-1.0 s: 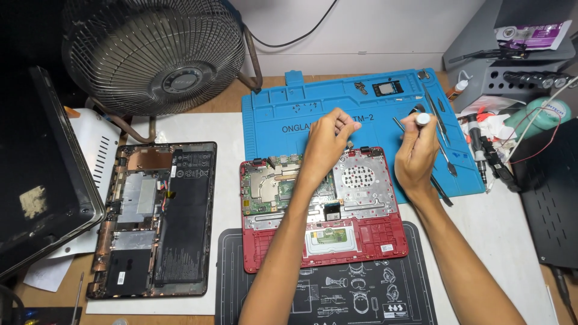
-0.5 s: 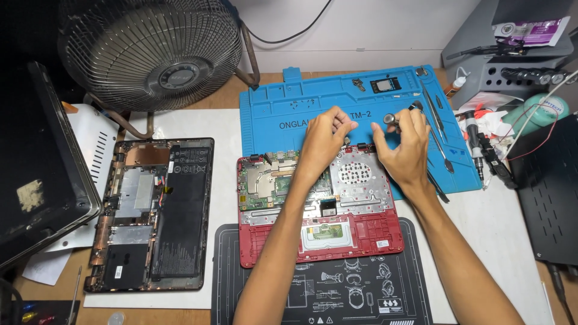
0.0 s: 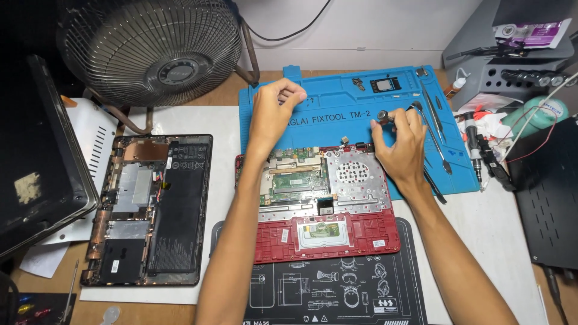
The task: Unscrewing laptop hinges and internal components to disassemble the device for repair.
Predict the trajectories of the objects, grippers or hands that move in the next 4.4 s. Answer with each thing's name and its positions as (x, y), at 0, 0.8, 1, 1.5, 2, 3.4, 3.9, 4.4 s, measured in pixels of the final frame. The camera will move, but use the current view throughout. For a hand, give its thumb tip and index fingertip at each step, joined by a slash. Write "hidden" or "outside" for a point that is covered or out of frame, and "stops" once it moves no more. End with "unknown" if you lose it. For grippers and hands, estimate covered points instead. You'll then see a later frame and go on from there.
precision screwdriver with silver cap: (388, 122) (382, 122) (382, 123) (383, 123) (382, 123) (351, 166) (367, 152) (374, 145)
left hand: (304, 95)/(306, 93) (300, 99)/(299, 101) (301, 99)/(301, 103) (288, 89)/(293, 90) (257, 145)/(261, 140) (226, 159)/(236, 144) (222, 157)/(232, 147) (237, 157)/(248, 147)
right hand: (374, 123)/(384, 124) (371, 124)/(379, 124) (370, 124)/(378, 125) (375, 124)/(380, 125) (368, 124)/(380, 125) (340, 152)/(349, 153) (351, 138)/(359, 145) (358, 133)/(367, 138)

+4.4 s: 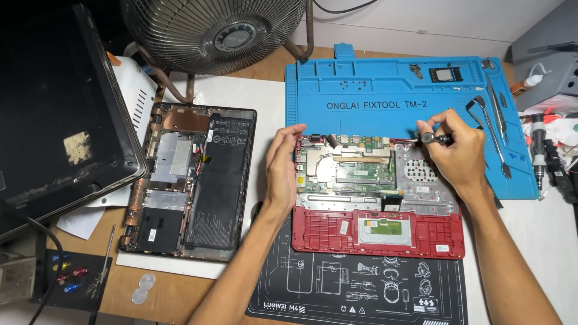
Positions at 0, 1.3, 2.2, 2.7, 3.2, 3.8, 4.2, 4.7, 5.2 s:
precision screwdriver with silver cap: (436, 139) (304, 126) (307, 132) (306, 133) (306, 134) (304, 131) (305, 131) (308, 134) (310, 131)
left hand: (292, 138)/(303, 128) (286, 145)/(300, 137) (307, 147)/(306, 121) (310, 151)/(305, 135) (309, 150)/(306, 145) (307, 147)/(306, 145) (308, 149)/(305, 146) (308, 150)/(300, 146) (309, 150)/(299, 148)
right hand: (419, 125)/(429, 130) (298, 140)/(303, 127) (309, 141)/(303, 138) (301, 144)/(297, 130) (303, 146)/(300, 134) (306, 142)/(297, 133) (307, 143)/(299, 134) (304, 149)/(299, 138) (306, 140)/(302, 136)

